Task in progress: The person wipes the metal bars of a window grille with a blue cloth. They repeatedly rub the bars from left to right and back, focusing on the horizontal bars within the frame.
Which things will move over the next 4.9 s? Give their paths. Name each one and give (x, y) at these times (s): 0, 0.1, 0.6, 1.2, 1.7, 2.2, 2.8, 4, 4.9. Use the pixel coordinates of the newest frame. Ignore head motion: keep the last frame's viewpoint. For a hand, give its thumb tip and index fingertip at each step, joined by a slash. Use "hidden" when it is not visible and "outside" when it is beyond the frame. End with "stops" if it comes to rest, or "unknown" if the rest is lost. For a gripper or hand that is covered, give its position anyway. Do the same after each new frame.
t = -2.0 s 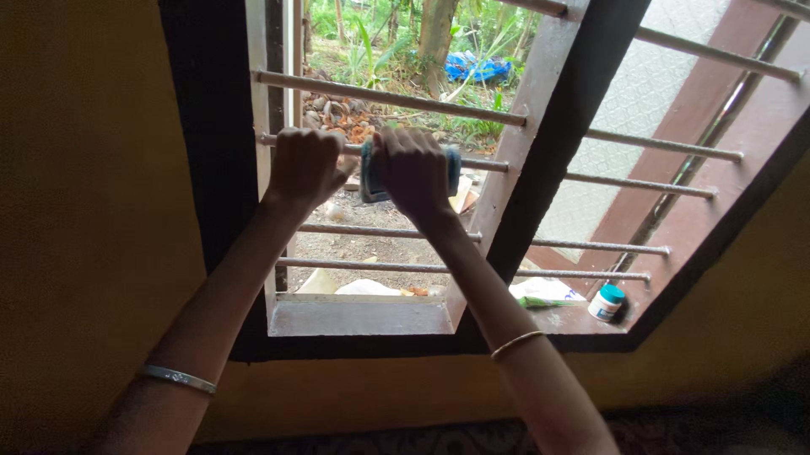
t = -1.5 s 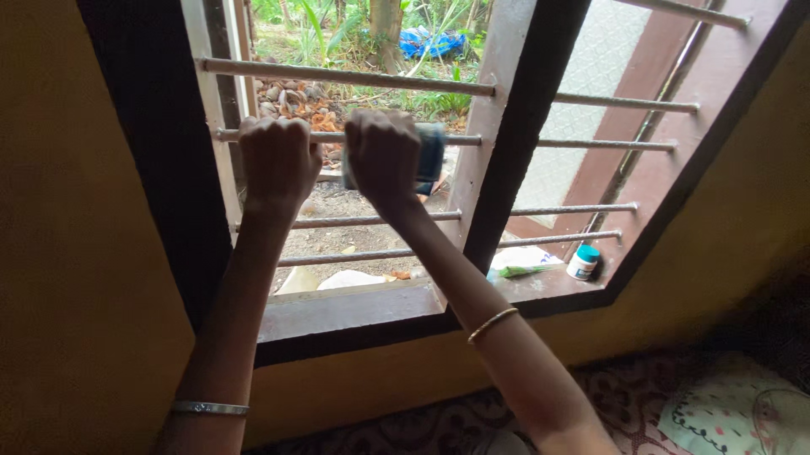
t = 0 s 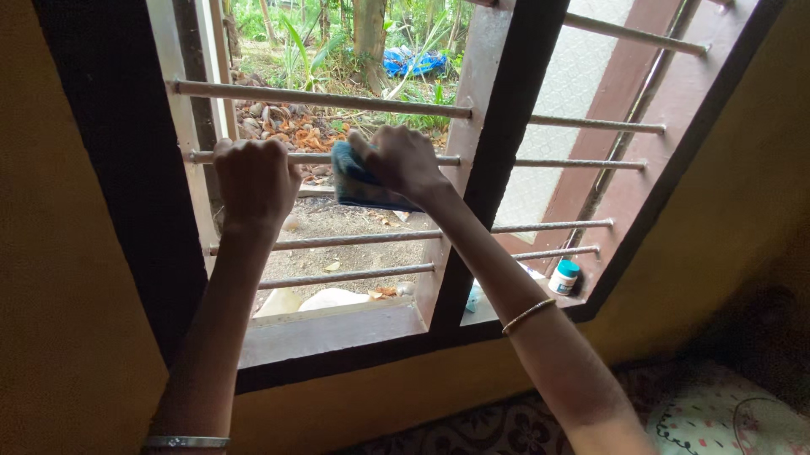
blue cloth: (373, 176) (389, 173) (397, 167) (456, 185) (454, 141) (488, 92) (381, 142) (371, 136) (365, 132)
left hand: (280, 149)/(274, 173) (283, 152)/(274, 173) (285, 150)/(280, 173) (288, 233)/(278, 151) (356, 129)/(357, 63) (351, 141)/(342, 152) (311, 153)/(297, 159) (315, 124)/(302, 137) (312, 115)/(301, 134)
right hand: (355, 133)/(381, 166) (375, 133)/(397, 166) (343, 197)/(382, 147) (469, 190)/(464, 166) (532, 132)/(460, 112) (449, 121)/(490, 102) (339, 192)/(351, 121) (356, 96)/(376, 124) (347, 89)/(358, 112)

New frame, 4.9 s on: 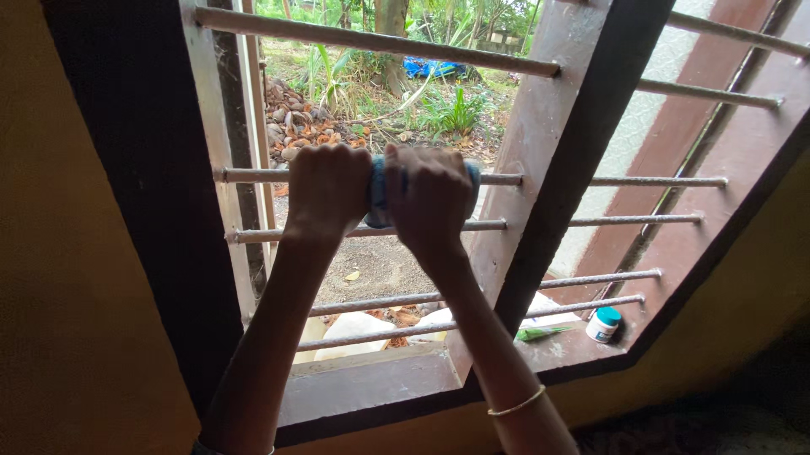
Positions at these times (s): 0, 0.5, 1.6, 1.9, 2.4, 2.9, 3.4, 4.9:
blue cloth: (418, 190) (411, 183) (440, 183) (464, 178) (460, 182) (457, 182) (424, 187) (425, 177)
right hand: (402, 148)/(409, 166) (363, 197)/(411, 134) (410, 192)/(458, 139) (451, 194)/(493, 134) (440, 198)/(469, 145) (424, 190)/(457, 179) (388, 198)/(418, 154) (415, 219)/(426, 147)

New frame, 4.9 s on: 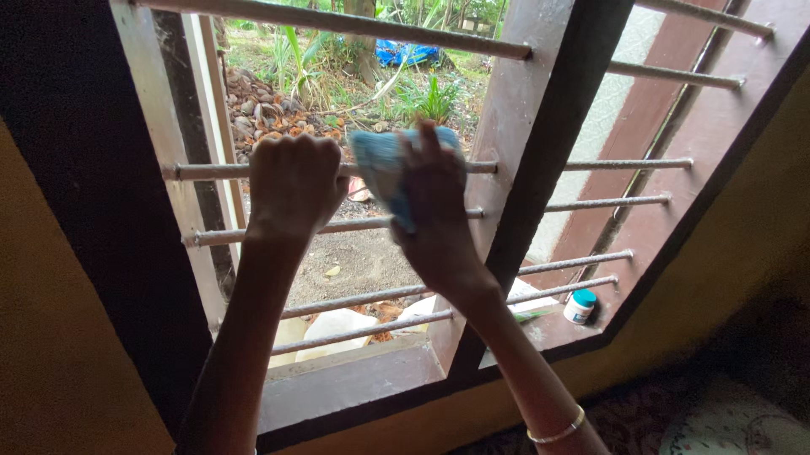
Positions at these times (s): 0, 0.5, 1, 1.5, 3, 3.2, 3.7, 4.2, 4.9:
blue cloth: (402, 171) (419, 177) (416, 180) (434, 175) (397, 166) (391, 164) (403, 176) (398, 179) (437, 171)
left hand: (336, 160)/(320, 181) (331, 166)/(317, 183) (334, 164)/(317, 183) (332, 161)/(314, 179) (288, 146)/(283, 167) (283, 144)/(281, 155) (285, 153)/(269, 158) (308, 165)/(287, 197) (323, 159)/(309, 179)
right hand: (394, 215)/(402, 140) (415, 224)/(430, 138) (407, 205)/(433, 144) (434, 166)/(437, 189) (363, 151)/(394, 176) (361, 151)/(390, 176) (372, 166)/(397, 173) (373, 191)/(395, 136) (418, 169)/(451, 142)

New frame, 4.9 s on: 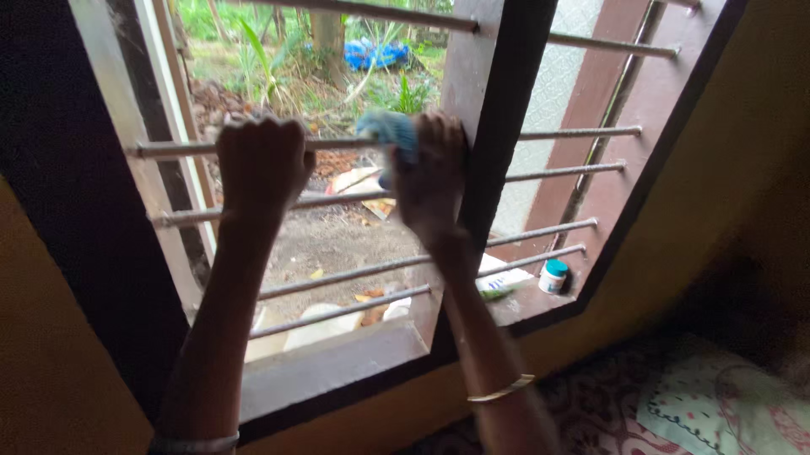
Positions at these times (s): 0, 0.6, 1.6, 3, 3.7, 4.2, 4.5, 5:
blue cloth: (405, 144) (352, 156) (377, 150) (390, 142) (346, 160) (351, 157) (372, 148) (357, 154)
right hand: (387, 143)/(415, 116) (350, 172)/(353, 132) (378, 155)/(375, 118) (393, 136)/(402, 130) (328, 186)/(340, 122) (337, 188)/(349, 126) (359, 143)/(384, 89) (355, 164)/(370, 104)

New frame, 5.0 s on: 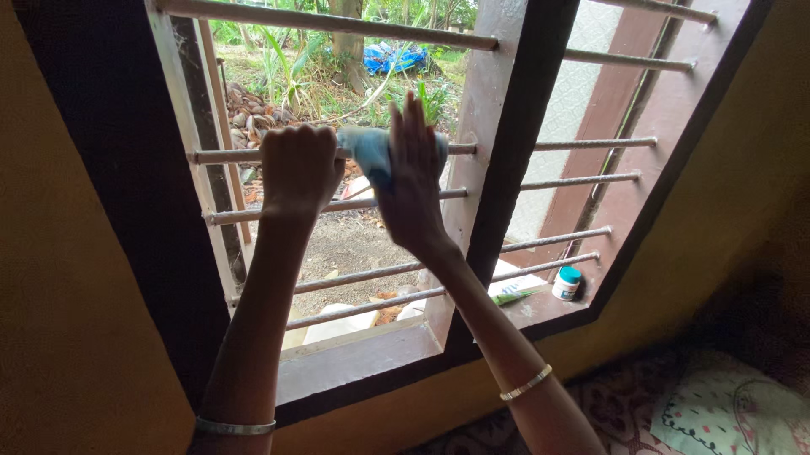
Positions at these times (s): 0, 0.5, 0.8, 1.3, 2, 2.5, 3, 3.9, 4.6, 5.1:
blue cloth: (387, 154) (398, 157) (396, 152) (375, 154) (421, 152) (399, 154) (374, 161) (378, 158) (380, 152) (421, 155)
right hand: (384, 164)/(402, 109) (404, 183)/(405, 133) (407, 165)/(415, 114) (348, 160)/(363, 109) (414, 163)/(426, 139) (389, 154)/(408, 167) (341, 158)/(350, 105) (351, 174)/(354, 120) (365, 160)/(366, 123) (406, 161)/(401, 136)

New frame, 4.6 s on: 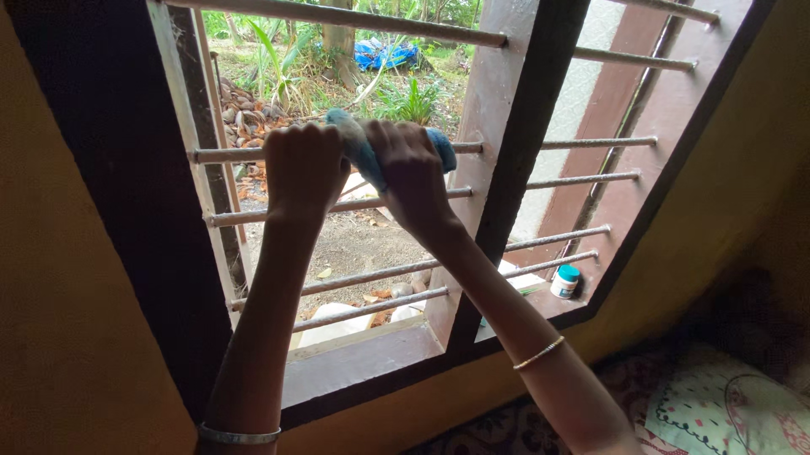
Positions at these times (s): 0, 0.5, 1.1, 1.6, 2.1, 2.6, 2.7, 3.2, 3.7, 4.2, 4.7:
blue cloth: (386, 149) (427, 152) (425, 153) (385, 164) (436, 156) (409, 152) (439, 150) (386, 152) (388, 154) (421, 151) (393, 151)
right hand: (370, 157)/(372, 120) (411, 158)/(407, 133) (435, 172)/(417, 128) (377, 174)/(383, 172) (416, 165)/(427, 128) (397, 178)/(399, 122) (418, 175)/(429, 120) (373, 173)/(375, 112) (356, 171)/(366, 141) (400, 159)/(422, 151) (365, 168)/(388, 155)

